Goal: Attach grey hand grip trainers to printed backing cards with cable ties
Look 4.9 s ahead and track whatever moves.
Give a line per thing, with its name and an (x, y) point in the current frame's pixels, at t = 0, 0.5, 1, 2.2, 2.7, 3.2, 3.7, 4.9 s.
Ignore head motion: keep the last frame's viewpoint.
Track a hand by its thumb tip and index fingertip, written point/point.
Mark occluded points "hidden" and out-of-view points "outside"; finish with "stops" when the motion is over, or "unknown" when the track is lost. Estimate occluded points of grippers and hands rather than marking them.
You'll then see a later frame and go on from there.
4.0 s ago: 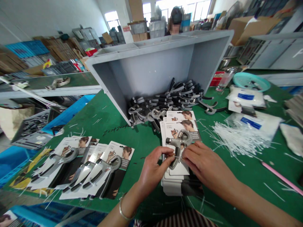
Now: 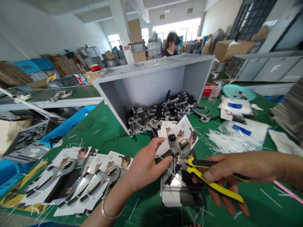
grey hand grip trainer on backing card: (178, 146) (172, 153) (166, 138) (126, 170) (108, 173) (99, 169) stops
yellow and black cutting pliers: (201, 172) (194, 172) (172, 185) hidden hidden (223, 172) (211, 177) (211, 177)
printed backing card: hidden hidden hidden (176, 143) (176, 143) (176, 143) (176, 146) (162, 151)
left hand: (170, 158)/(168, 143) (165, 153)/(162, 146) (155, 145)/(153, 141) (118, 176)/(113, 167) (115, 181)/(116, 170) (106, 171)/(105, 162) (170, 145)/(160, 135) (155, 155)/(152, 148)
right hand: (206, 175)/(200, 185) (195, 184)/(195, 191) (185, 205)/(160, 195) unknown

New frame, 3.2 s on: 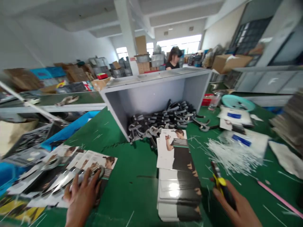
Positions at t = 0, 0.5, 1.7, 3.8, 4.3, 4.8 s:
yellow and black cutting pliers: (220, 183) (211, 191) stops
printed backing card: (173, 150) (174, 154) (159, 158) hidden hidden (167, 163)
left hand: (102, 178)/(102, 168) (167, 152)/(158, 142) (152, 162)/(149, 155) unknown
right hand: (213, 191)/(213, 183) (210, 158)/(210, 156) (205, 130)/(205, 132) unknown

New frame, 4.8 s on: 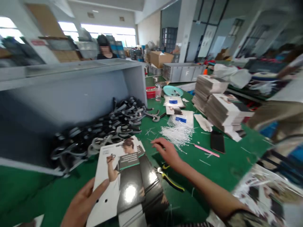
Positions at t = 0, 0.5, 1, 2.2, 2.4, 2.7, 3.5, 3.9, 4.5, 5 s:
printed backing card: (118, 182) (115, 179) (113, 186) (115, 189) (119, 183) (110, 196) (119, 186) (118, 186) (118, 185) (101, 194)
white cable tie: hidden (163, 132) (140, 130) (85, 190) (90, 182) (85, 192) (88, 191) (86, 192) (87, 197) (81, 206)
left hand: (107, 181)/(107, 178) (101, 205)/(101, 197) (79, 191)/(86, 185) (96, 189)/(96, 183) (95, 197)/(94, 194) (97, 223)/(103, 213) (100, 193)/(104, 185) (98, 194)/(100, 185) (95, 200)/(88, 185) (81, 187)/(90, 179)
right hand: (156, 148)/(151, 148) (163, 137)/(163, 138) (144, 131)/(144, 132) (99, 182)/(100, 183) (108, 172)/(106, 174) (95, 182)/(97, 183) (95, 185)/(94, 187) (96, 183)/(95, 188) (95, 196)/(96, 193) (110, 169)/(105, 172)

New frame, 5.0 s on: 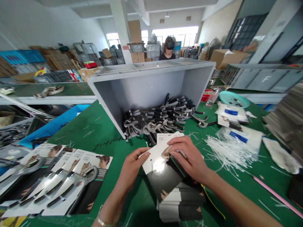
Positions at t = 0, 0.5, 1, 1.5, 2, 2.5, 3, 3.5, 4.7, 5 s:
printed backing card: (167, 165) (176, 165) stops
grey hand grip trainer: hidden (178, 125) (186, 127) (176, 161) (173, 163) (173, 162) (173, 163) (172, 164) (171, 162) (170, 163)
white cable tie: (152, 165) (168, 178) (171, 176) (171, 176) (171, 176) (171, 176) (171, 176) (171, 176) (169, 182) (165, 181)
left hand: (150, 152)/(151, 150) (163, 176)/(157, 164) (156, 151)/(151, 132) (165, 163)/(167, 155) (172, 151)/(173, 151) (172, 152)/(174, 153) (172, 154)/(174, 154) (171, 153)/(173, 155) (163, 182)/(164, 177) (160, 181)/(162, 178)
right hand: (175, 151)/(171, 151) (178, 126)/(178, 123) (204, 142)/(197, 146) (195, 159)/(194, 164) (178, 166)/(173, 165) (175, 154)/(175, 158) (175, 160)/(175, 165) (174, 156)/(173, 161) (175, 182)/(177, 186) (175, 179)/(175, 181)

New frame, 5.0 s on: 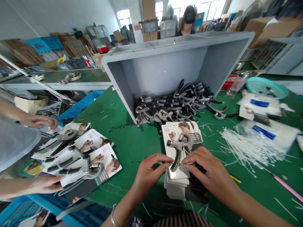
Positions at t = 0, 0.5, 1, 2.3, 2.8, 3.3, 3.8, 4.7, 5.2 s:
yellow and black cutting pliers: (234, 179) (234, 179) (234, 179) (234, 179) (234, 179) (218, 178) (215, 160) (198, 151) (197, 151)
printed backing card: (182, 153) (182, 153) (182, 153) (182, 153) (187, 149) (184, 154) (181, 150) stops
grey hand grip trainer: (181, 149) (187, 148) (189, 148) (187, 146) (184, 145) (185, 149) (181, 147) stops
white cable tie: (177, 163) (188, 158) (189, 160) (188, 162) (182, 159) (181, 160) (175, 155) (174, 152) (174, 151)
left hand: (169, 164)/(171, 162) (182, 162)/(184, 159) (182, 162)/(182, 159) (179, 162)/(186, 154) (170, 161)/(173, 155) (174, 152)/(169, 151) (169, 149)/(165, 147) stops
right hand: (185, 164)/(184, 166) (194, 159)/(197, 163) (189, 160)/(191, 165) (186, 163)/(187, 166) (187, 165)/(185, 168) (225, 188)/(216, 171) (225, 163)/(211, 146) (216, 152)/(197, 136) (210, 156)/(198, 144)

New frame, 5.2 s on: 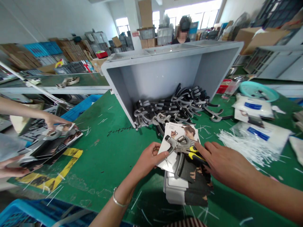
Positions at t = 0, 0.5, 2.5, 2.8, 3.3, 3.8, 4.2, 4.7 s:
yellow and black cutting pliers: (195, 153) (197, 152) (219, 182) stops
printed backing card: (179, 151) (178, 150) (94, 168) (94, 168) (94, 168) (94, 168) (94, 168) hidden
grey hand grip trainer: (179, 148) (180, 147) (88, 169) (88, 169) (88, 169) (88, 169) (88, 169) hidden
printed backing card: hidden hidden (182, 149) (183, 149) (185, 149) (183, 147) (183, 147) (167, 151)
white cable tie: hidden hidden hidden (223, 138) (219, 147) (202, 165) (190, 154) (189, 133)
left hand: (168, 152)/(165, 150) (169, 151)/(165, 148) (143, 150)/(142, 148) (174, 148)/(170, 145) (177, 145)/(181, 141) (190, 148)/(192, 147) (179, 144)/(177, 144) (154, 149)/(152, 149)
right hand: (209, 158)/(196, 146) (205, 152)/(192, 143) (227, 149)/(225, 149) (221, 140)/(224, 142) (220, 127)/(218, 132) (192, 148)/(194, 155) (194, 158)/(195, 162) (190, 131)/(190, 133)

